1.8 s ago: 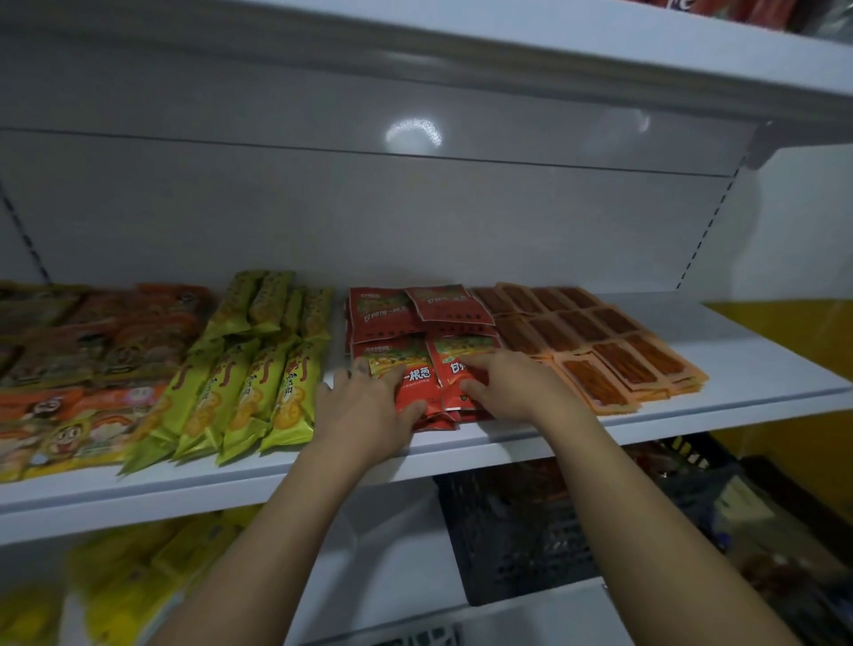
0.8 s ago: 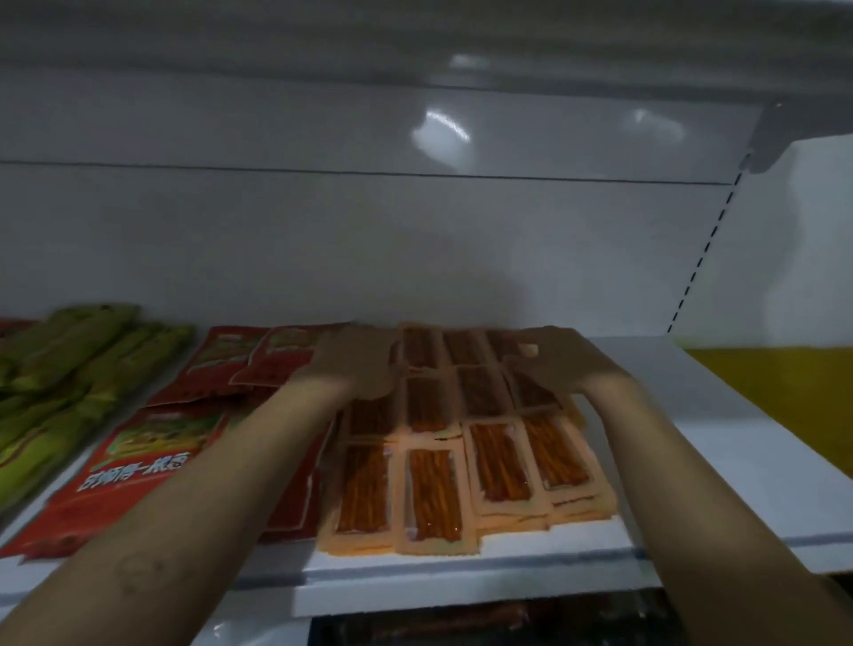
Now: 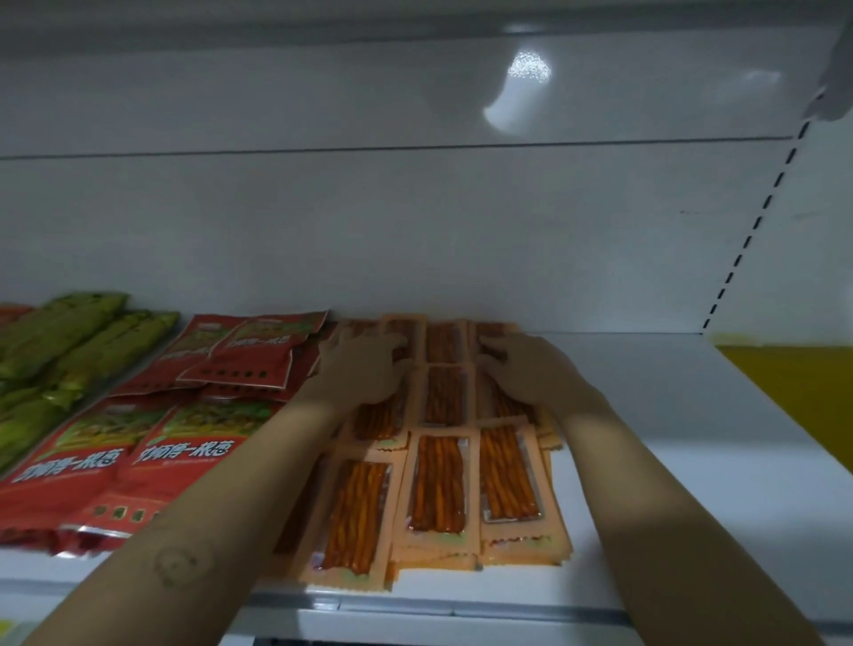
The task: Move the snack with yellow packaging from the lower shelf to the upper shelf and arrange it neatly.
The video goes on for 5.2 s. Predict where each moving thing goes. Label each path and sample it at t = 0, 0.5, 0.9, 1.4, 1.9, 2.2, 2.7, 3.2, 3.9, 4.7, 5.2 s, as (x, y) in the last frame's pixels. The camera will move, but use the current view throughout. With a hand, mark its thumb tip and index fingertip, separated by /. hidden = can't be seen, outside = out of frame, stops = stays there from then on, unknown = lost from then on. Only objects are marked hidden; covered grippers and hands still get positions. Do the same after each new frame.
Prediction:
orange spicy-strip snack packet: (293, 513) (290, 507) (286, 502) (282, 503) (279, 508) (279, 508) (279, 508) (283, 506) (268, 509) (240, 522) (258, 512)
orange spicy-strip snack packet: (355, 515) (360, 522) (357, 512) (357, 509) (355, 504) (354, 507) (354, 509) (344, 523) (333, 508) (300, 529) (326, 527)
orange spicy-strip snack packet: (439, 485) (439, 485) (439, 485) (439, 485) (440, 489) (437, 493) (442, 493) (425, 508) (403, 499) (364, 525) (405, 527)
orange spicy-strip snack packet: (508, 473) (508, 473) (505, 478) (506, 482) (514, 481) (519, 480) (516, 486) (507, 503) (487, 500) (487, 500) (497, 508)
left hand: (412, 355)/(406, 336) (389, 482)/(389, 433) (368, 593)/(384, 492) (386, 561)/(390, 458) (461, 550)/(472, 464) (463, 550)/(466, 467) (469, 559)/(474, 462) (319, 573)/(327, 466) (269, 557)/(299, 504) (255, 599)/(290, 509) (373, 593)/(395, 494)
right hand: (477, 351)/(476, 334) (436, 439)/(425, 395) (440, 546)/(442, 459) (452, 550)/(460, 438) (496, 550)/(497, 470) (512, 550)/(510, 473) (494, 557)/(499, 464) (365, 574)/(379, 465) (310, 544)/(309, 489) (301, 574)/(326, 482) (469, 543)/(476, 473)

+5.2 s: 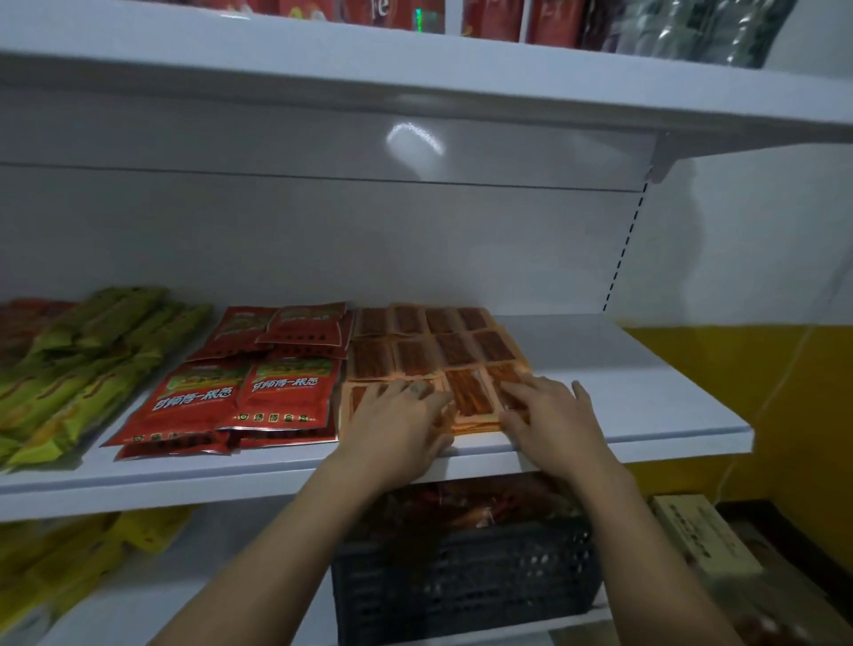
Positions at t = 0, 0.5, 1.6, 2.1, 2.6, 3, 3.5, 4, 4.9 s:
left hand: (456, 427)/(456, 381) (488, 426)/(486, 392) (338, 429)/(340, 392) (371, 437)/(378, 404) (381, 429)/(388, 397) (461, 417)/(460, 379) (476, 421)/(473, 370) (480, 419)/(486, 382) (431, 377)/(427, 361)
right hand: (501, 404)/(496, 373) (547, 399)/(529, 392) (397, 397)/(397, 401) (380, 441)/(371, 428) (467, 419)/(459, 403) (490, 410)/(490, 387) (518, 402)/(513, 390) (513, 422)/(510, 394) (445, 365)/(450, 361)

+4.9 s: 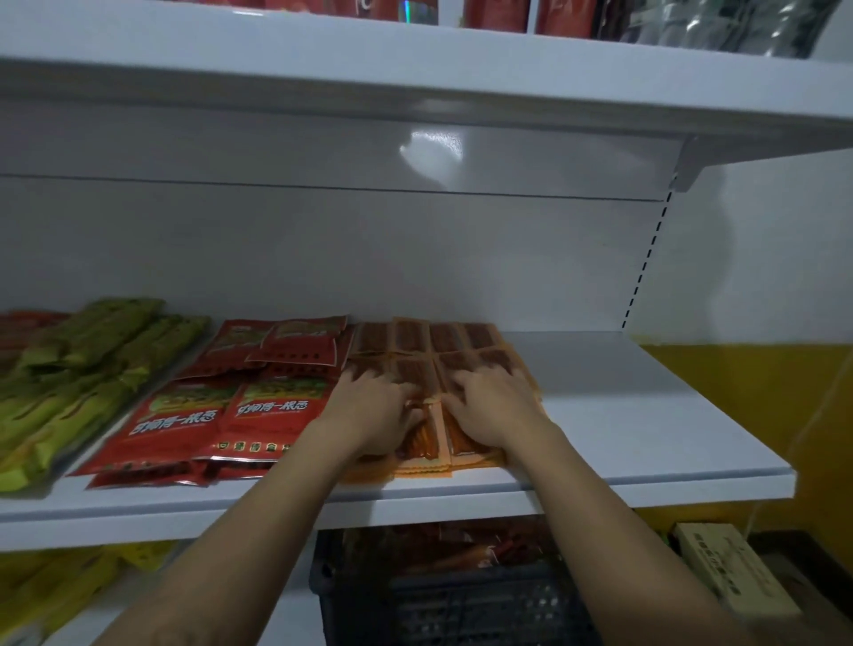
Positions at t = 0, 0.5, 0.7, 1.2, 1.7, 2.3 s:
left hand: (427, 403)/(425, 384) (401, 398)/(403, 372) (383, 409)/(384, 391) (372, 414)/(373, 399) (375, 462)/(390, 427) (371, 463)/(387, 426)
right hand: (442, 390)/(450, 385) (435, 388)/(444, 379) (414, 397)/(416, 375) (391, 395)/(406, 385) (413, 448)/(417, 427) (479, 448)/(483, 420)

